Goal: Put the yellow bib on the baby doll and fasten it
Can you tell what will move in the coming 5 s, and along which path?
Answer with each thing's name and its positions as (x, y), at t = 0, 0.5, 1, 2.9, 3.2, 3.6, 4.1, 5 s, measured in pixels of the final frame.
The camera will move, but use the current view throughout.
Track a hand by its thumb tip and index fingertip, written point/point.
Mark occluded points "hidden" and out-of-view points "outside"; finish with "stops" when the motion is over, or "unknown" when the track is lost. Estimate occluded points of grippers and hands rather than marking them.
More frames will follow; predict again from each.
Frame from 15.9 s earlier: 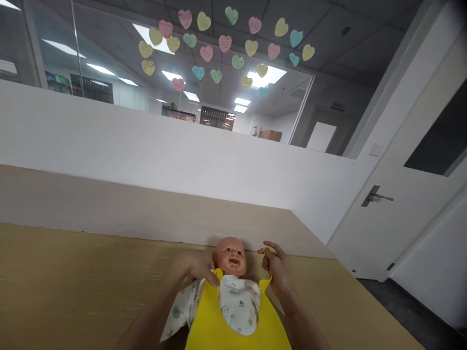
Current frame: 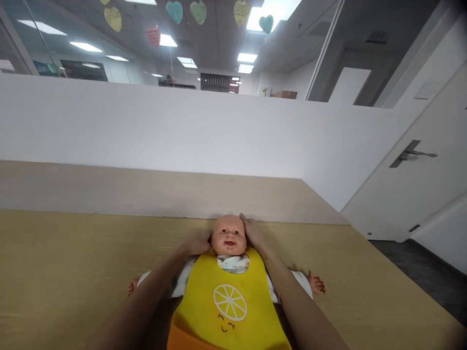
baby doll in white patterned clothes: (229, 287) (227, 303) (228, 341) hidden hidden hidden hidden hidden
yellow bib with orange pocket: (229, 306) (226, 315) (227, 314) hidden hidden hidden hidden hidden
right hand: (239, 213)/(237, 227) (248, 231)/(241, 240) (247, 242)/(240, 242) unknown

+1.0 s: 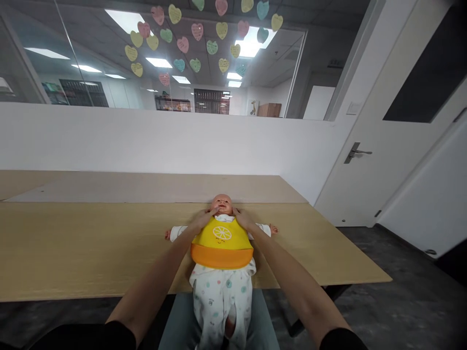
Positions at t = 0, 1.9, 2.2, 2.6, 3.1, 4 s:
baby doll in white patterned clothes: (223, 255) outside outside outside outside outside
yellow bib with orange pocket: (222, 243) outside outside outside outside outside
left hand: (223, 207)/(220, 214) outside outside outside outside outside

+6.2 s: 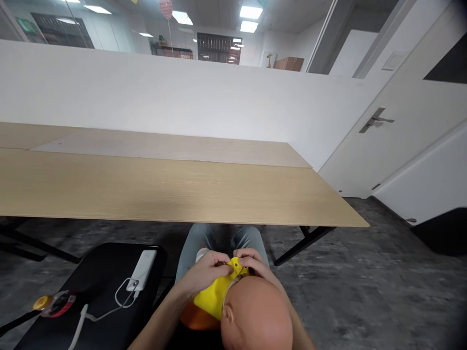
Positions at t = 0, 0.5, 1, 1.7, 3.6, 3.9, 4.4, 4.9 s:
baby doll in white patterned clothes: (246, 303) (247, 305) (247, 303) (247, 303) (242, 301) (241, 300) (241, 300) (239, 294)
yellow bib with orange pocket: (212, 295) (213, 298) (212, 296) (211, 296) (207, 310) (204, 311) (195, 327) (196, 318)
left hand: (232, 271)/(234, 277) (233, 271)/(229, 278) (230, 270)/(233, 276) (231, 272)/(235, 278) (218, 300)/(232, 277) (213, 296)/(215, 299) (223, 314)/(231, 270) (225, 280)/(230, 275)

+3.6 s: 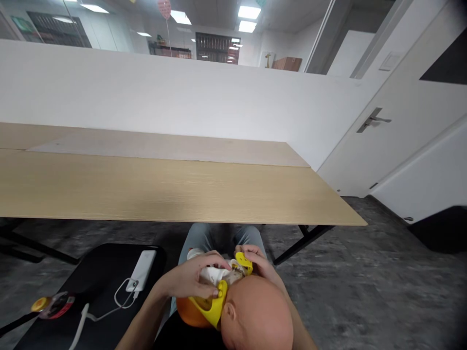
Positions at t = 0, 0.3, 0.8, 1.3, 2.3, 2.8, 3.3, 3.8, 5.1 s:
baby doll in white patterned clothes: (242, 299) (241, 298) (241, 298) (239, 293) (232, 229) (232, 197) (229, 192) (229, 192) (234, 196)
yellow bib with orange pocket: (207, 309) (204, 310) (195, 326) (196, 317) (261, 271) (264, 217) (257, 211) (256, 210) (272, 227)
left hand: (219, 299)/(231, 276) (213, 295)/(215, 298) (223, 313)/(231, 269) (225, 279)/(230, 274) (227, 198)/(219, 207) unknown
right hand: (245, 254)/(250, 263) (246, 256)/(253, 263) (246, 260)/(252, 261) (252, 250)/(260, 253) (251, 204)/(246, 204) (244, 174)/(243, 177) (241, 171)/(240, 173) (240, 171)/(242, 172) (268, 183)/(265, 177)

